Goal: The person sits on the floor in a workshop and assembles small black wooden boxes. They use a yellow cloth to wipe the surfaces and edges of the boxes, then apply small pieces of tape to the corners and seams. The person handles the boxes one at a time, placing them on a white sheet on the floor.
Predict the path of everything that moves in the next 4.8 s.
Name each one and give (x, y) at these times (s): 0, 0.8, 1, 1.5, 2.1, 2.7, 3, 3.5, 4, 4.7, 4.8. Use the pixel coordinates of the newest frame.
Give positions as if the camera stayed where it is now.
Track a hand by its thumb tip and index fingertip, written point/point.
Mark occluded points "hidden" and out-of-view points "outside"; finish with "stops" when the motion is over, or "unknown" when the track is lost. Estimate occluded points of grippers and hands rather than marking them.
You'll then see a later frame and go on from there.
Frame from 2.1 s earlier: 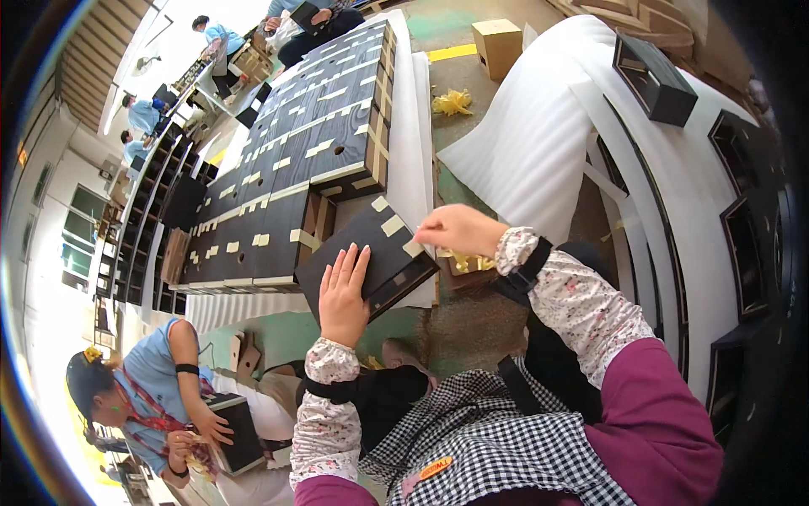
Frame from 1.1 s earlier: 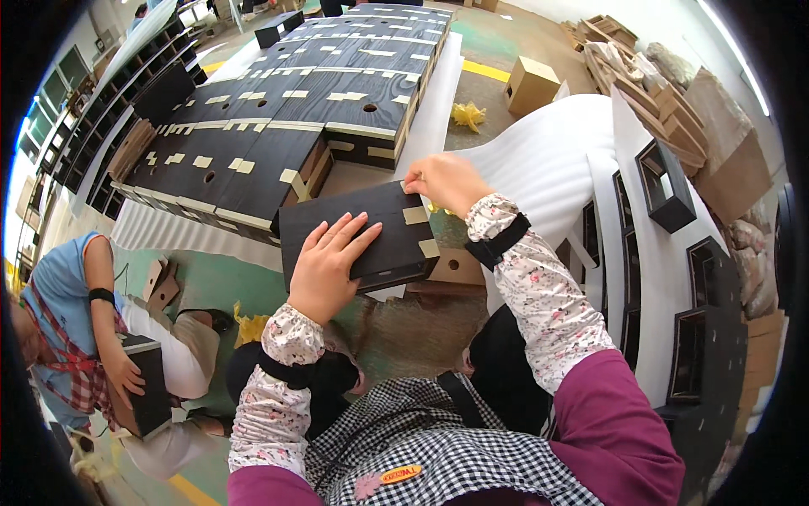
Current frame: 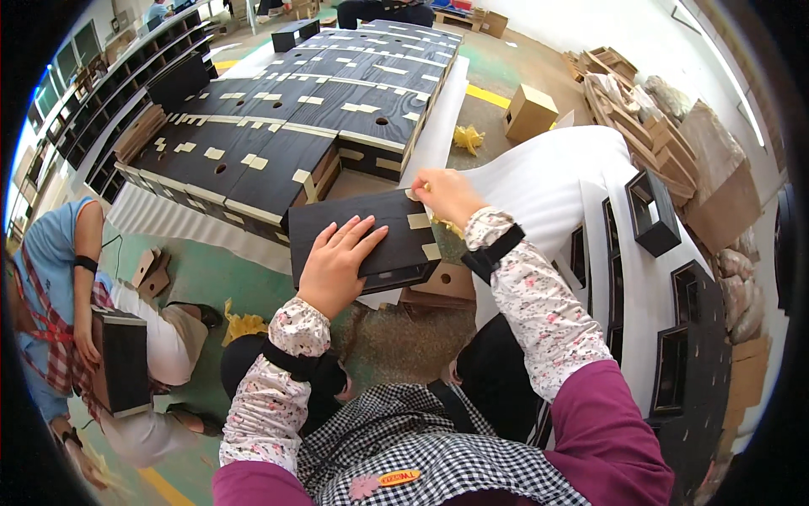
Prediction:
crumpled yellow tape wad: (445, 223) (468, 213) (435, 209) (439, 198) (445, 227) (441, 223) (434, 210) (434, 203) (434, 194) (432, 210) (429, 212)
right hand: (419, 189)/(418, 191) (450, 181)/(455, 181) (420, 190)/(427, 191) (445, 176)/(434, 174) (412, 187)/(419, 185) (409, 186)/(416, 183) (414, 182)/(419, 184) (429, 174)/(434, 170) (428, 191)/(425, 186) (416, 216)/(426, 205) (418, 217)/(426, 208)

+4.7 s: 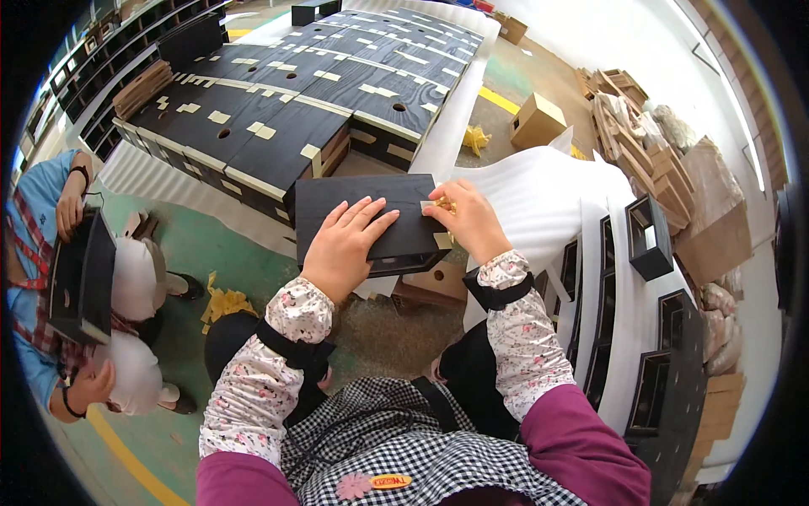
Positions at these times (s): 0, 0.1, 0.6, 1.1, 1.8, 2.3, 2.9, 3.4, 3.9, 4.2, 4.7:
crumpled yellow tape wad: (445, 206) (442, 208) hidden hidden hidden (486, 228) (454, 189) (449, 208) (456, 225) (453, 219) (449, 242)
right hand: (428, 210)/(439, 200) (430, 211)/(438, 203) (429, 207)/(435, 204) (436, 208)/(437, 208) (432, 207)/(433, 207) (468, 192)/(469, 191) (452, 189)/(458, 188) (453, 211)/(447, 203) (447, 226)/(446, 218) (442, 233)/(445, 222) (443, 237)/(451, 228)

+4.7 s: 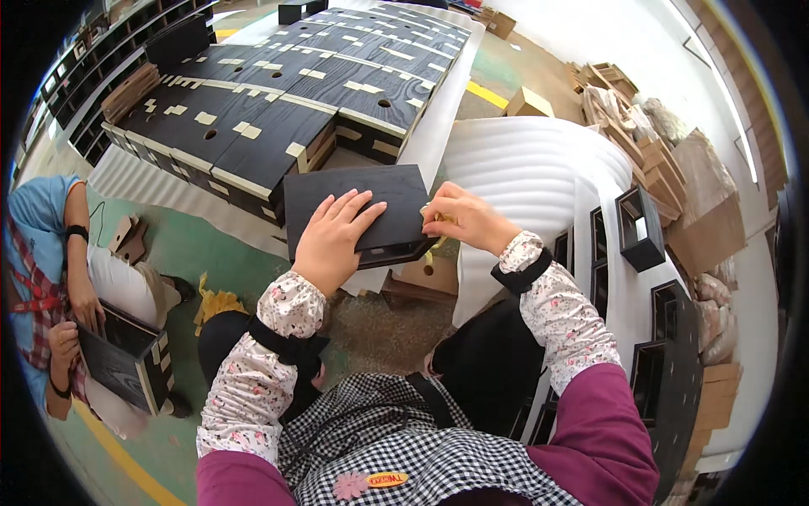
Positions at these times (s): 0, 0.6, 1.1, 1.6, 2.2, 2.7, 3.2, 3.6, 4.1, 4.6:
black wooden box: (358, 216) (360, 218) (358, 217) (362, 217) (359, 214) (377, 219) (348, 199) (283, 175) (417, 285) (421, 290)
crumpled yellow tape wad: (436, 235) (454, 248) (449, 198) (453, 220) (449, 269) (487, 243) (471, 252) (467, 248) (496, 312) (492, 352)
right hand: (430, 231)/(437, 221) (433, 230)/(435, 225) (435, 232)/(436, 229) (470, 223)/(471, 218) (428, 228)/(443, 230) (480, 206)/(488, 205) (477, 201)/(462, 215) (479, 193)/(461, 207) (490, 257)/(472, 281) (491, 300)/(474, 309)

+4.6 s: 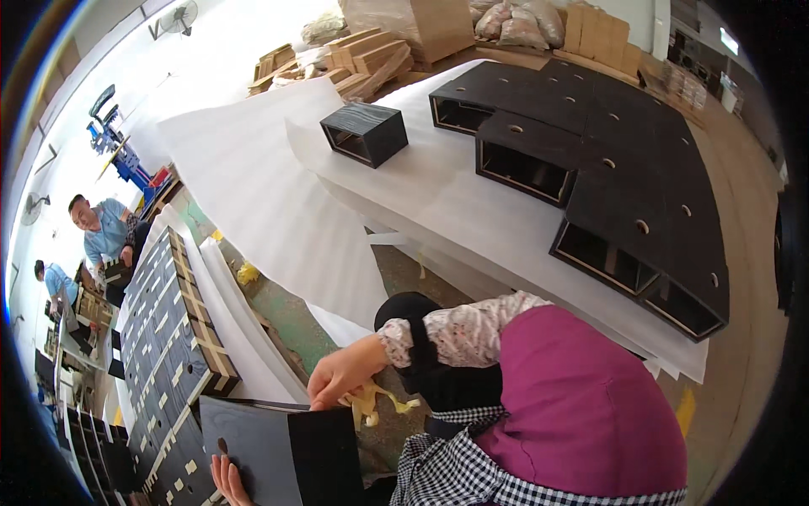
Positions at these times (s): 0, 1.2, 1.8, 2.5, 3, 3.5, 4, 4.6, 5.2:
black wooden box: (281, 453) (334, 331) (487, 179) (511, 182) (512, 188) (519, 183) (513, 187) hidden hidden
crumpled yellow tape wad: (369, 401) (416, 404) (420, 218) (444, 205) (441, 203) (437, 213) (274, 434) (246, 447) (256, 447)
left hand: (244, 480)/(233, 463) (208, 404)/(189, 389) (274, 436)/(270, 429) (273, 444)/(270, 439) (273, 443)/(270, 438) (272, 443)/(268, 437) (251, 459)/(260, 421) (242, 470)/(236, 464) (284, 455)/(265, 450)
right hand: (309, 401)/(325, 405) (358, 351)/(401, 365) (449, 176)/(443, 203) (473, 173)/(467, 186) (475, 174)/(464, 186) (466, 186)/(459, 186) (262, 425)/(237, 400) (259, 401)/(249, 386) (258, 428)/(254, 427)

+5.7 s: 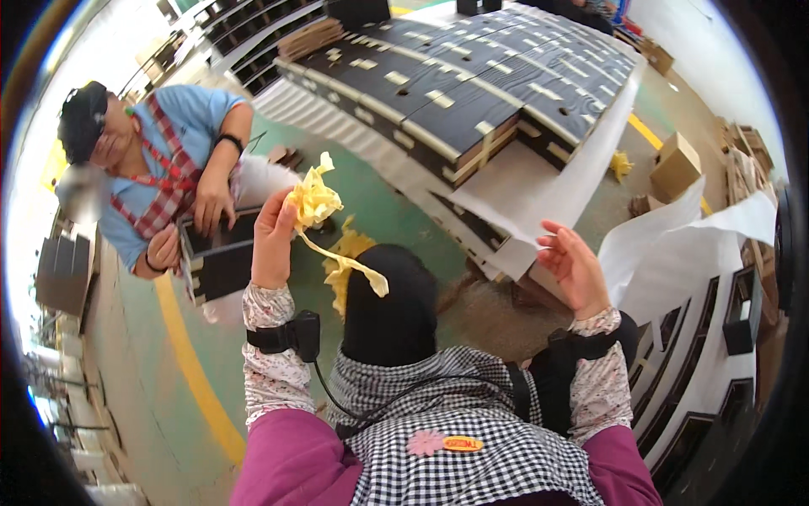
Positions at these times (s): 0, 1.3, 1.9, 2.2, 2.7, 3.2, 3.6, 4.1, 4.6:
black wooden box with taped edges: (465, 133) (465, 133) (474, 126) (469, 123) (468, 123) (477, 142) (500, 158) (493, 159) (491, 162)
brown wooden panel with hole: (487, 149) (487, 149) (492, 154) (486, 152) (480, 149) (487, 167) (517, 191) (512, 190) (511, 188)
yellow masking tape strips: (487, 143) (487, 143) (487, 143) (487, 143) (485, 148) (490, 166) (506, 181) stops
left hand: (298, 203)/(302, 186) (477, 150)/(470, 107) (482, 137)/(478, 126) (479, 133)/(469, 121) (472, 123)/(461, 119) (472, 144)/(463, 141) (487, 178)/(480, 176) (467, 200)/(483, 142) (469, 196)/(481, 139)
right hand: (567, 231)/(546, 224) (535, 241)/(517, 238) (520, 244)/(503, 240) (519, 244)/(503, 241) (519, 244)/(503, 239) (510, 236)/(495, 235) (510, 173)/(480, 192) (489, 187)/(478, 202) (488, 183)/(476, 200)

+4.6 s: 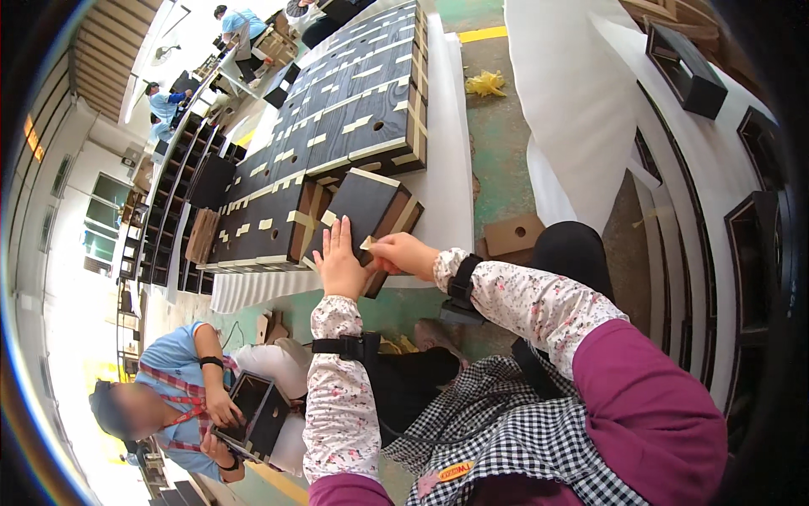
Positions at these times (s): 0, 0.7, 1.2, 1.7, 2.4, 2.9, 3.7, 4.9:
black wooden box with taped edges: (364, 225) (365, 223) (347, 220) (345, 221) (346, 220) (349, 225) (372, 215) (369, 219)
brown wooden panel with hole: (394, 228) (392, 235) (358, 229) (356, 226) (357, 224) (358, 230) (394, 225) (434, 291)
yellow masking tape strips: (370, 245) (380, 251) (426, 274) (392, 209) (400, 196) (410, 238) (389, 274) (411, 329)
left hand: (377, 262)/(343, 218) (374, 258)/(341, 213) (349, 245)/(324, 203) (347, 246)/(321, 202) (348, 246)/(321, 204) (341, 227)/(322, 206) (377, 231)/(349, 205) (369, 220)/(351, 206)
right hand: (370, 247)/(375, 266) (378, 256)/(387, 270) (456, 310)/(464, 306) (390, 216)/(399, 200) (400, 200)/(400, 185) (425, 229)/(414, 209) (386, 266)/(397, 241) (413, 318)/(422, 288)

